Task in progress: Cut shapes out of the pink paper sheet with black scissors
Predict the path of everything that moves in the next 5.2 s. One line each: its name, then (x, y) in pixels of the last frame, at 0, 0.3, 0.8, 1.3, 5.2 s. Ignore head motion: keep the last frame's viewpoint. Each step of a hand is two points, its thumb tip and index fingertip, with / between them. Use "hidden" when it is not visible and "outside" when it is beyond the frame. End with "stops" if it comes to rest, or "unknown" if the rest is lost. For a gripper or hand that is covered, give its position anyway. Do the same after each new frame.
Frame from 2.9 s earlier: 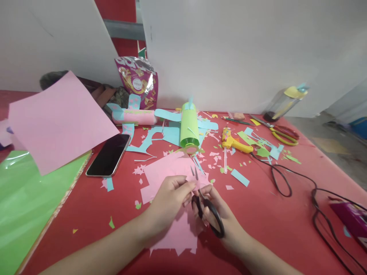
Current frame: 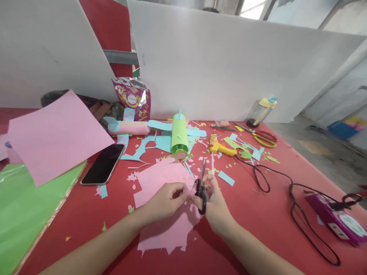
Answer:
black scissors: (202, 183) (201, 183) (198, 184) (198, 185) (184, 191)
left hand: (191, 190)/(186, 203) (190, 191)/(186, 203) (184, 193)/(182, 204) (184, 194)/(181, 203) (74, 162)/(94, 176)
right hand: (191, 197)/(203, 184) (191, 197)/(202, 185) (191, 196)/(201, 185) (190, 197)/(201, 186) (196, 182)/(193, 176)

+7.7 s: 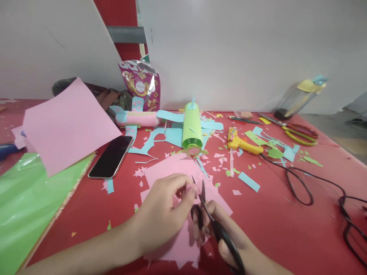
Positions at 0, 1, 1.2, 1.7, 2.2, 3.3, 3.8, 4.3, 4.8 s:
black scissors: (205, 209) (204, 209) (204, 209) (200, 209) (199, 210) (198, 209) (198, 208) (223, 195) (216, 203)
small pink paper piece: (195, 190) (195, 188) (194, 187) (192, 188) (190, 189) (190, 189) (189, 188) (202, 210) (202, 218)
left hand: (194, 187)/(188, 204) (193, 185)/(188, 202) (193, 183)/(186, 202) (190, 185)/(180, 202) (189, 188)/(177, 204) (190, 187)/(180, 204) (190, 184)/(182, 200) (198, 208)/(182, 215) (204, 217)/(185, 227)
right hand: (225, 243)/(208, 231) (224, 239)/(208, 231) (225, 240)/(209, 232) (221, 237)/(210, 232) (218, 235)/(208, 232) (217, 234)/(205, 234) (220, 237)/(208, 232) (207, 214)/(221, 202) (202, 220)/(216, 205)

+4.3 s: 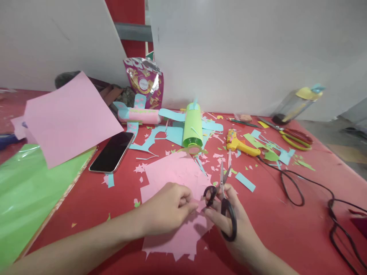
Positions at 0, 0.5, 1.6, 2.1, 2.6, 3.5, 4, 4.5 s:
black scissors: (221, 192) (214, 199) (215, 196) (203, 202) (201, 191) (196, 181) stops
small pink paper piece: (201, 205) (200, 214) (198, 200) (186, 176) (189, 166) (186, 156) (186, 159) (185, 160)
left hand: (197, 204)/(181, 210) (201, 213)/(184, 222) (194, 196)/(179, 202) (183, 172)/(173, 186) (186, 167)/(173, 178) (183, 156)/(167, 170) (182, 161)/(174, 174) (181, 161)/(174, 176)
right hand: (205, 209)/(218, 199) (200, 216)/(214, 202) (205, 207)/(218, 202) (216, 231)/(206, 217) (217, 215)/(208, 208) (211, 202)/(197, 194) (197, 198)/(197, 200) (203, 200)/(198, 199)

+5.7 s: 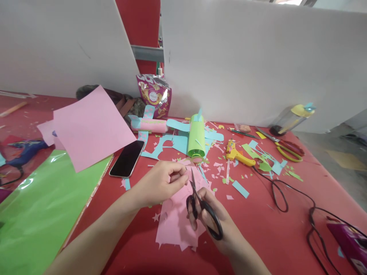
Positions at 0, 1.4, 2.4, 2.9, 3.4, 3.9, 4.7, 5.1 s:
black scissors: (196, 195) (198, 190) (201, 188) (201, 188) (198, 190) (200, 192) stops
small pink paper piece: (189, 175) (193, 174) (196, 175) (196, 175) (195, 175) (197, 176) stops
left hand: (186, 176)/(182, 186) (192, 174)/(181, 184) (198, 175)/(189, 189) (197, 174)/(190, 188) (192, 177)/(184, 186) (197, 177)/(192, 191) (195, 178)/(190, 191) (195, 177)/(188, 191)
right hand: (204, 210)/(201, 206) (204, 201)/(202, 203) (209, 200)/(202, 202) (202, 197)/(202, 203) (202, 198)/(200, 206) (199, 199)/(196, 204) stops

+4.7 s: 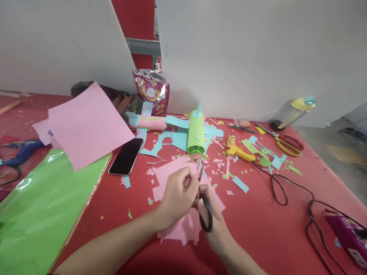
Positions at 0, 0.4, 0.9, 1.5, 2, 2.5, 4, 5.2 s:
black scissors: (200, 189) (200, 190) (199, 189) (199, 188) (204, 184) (217, 184) (206, 185) (201, 190)
small pink paper piece: (197, 175) (197, 174) (197, 174) (197, 173) (195, 172) (199, 192) (188, 164) (194, 174)
left hand: (195, 174)/(191, 188) (195, 174)/(189, 187) (195, 174)/(189, 186) (196, 173)/(189, 185) (194, 174)/(188, 184) (193, 195)/(183, 194) (189, 165)/(184, 177) (193, 175)/(186, 186)
right hand: (199, 195)/(195, 199) (198, 195)/(196, 200) (198, 194)/(195, 200) (194, 194)/(197, 199) (203, 190)/(208, 195) (200, 195)/(215, 188) (209, 197)/(210, 193) (211, 208)/(205, 201)

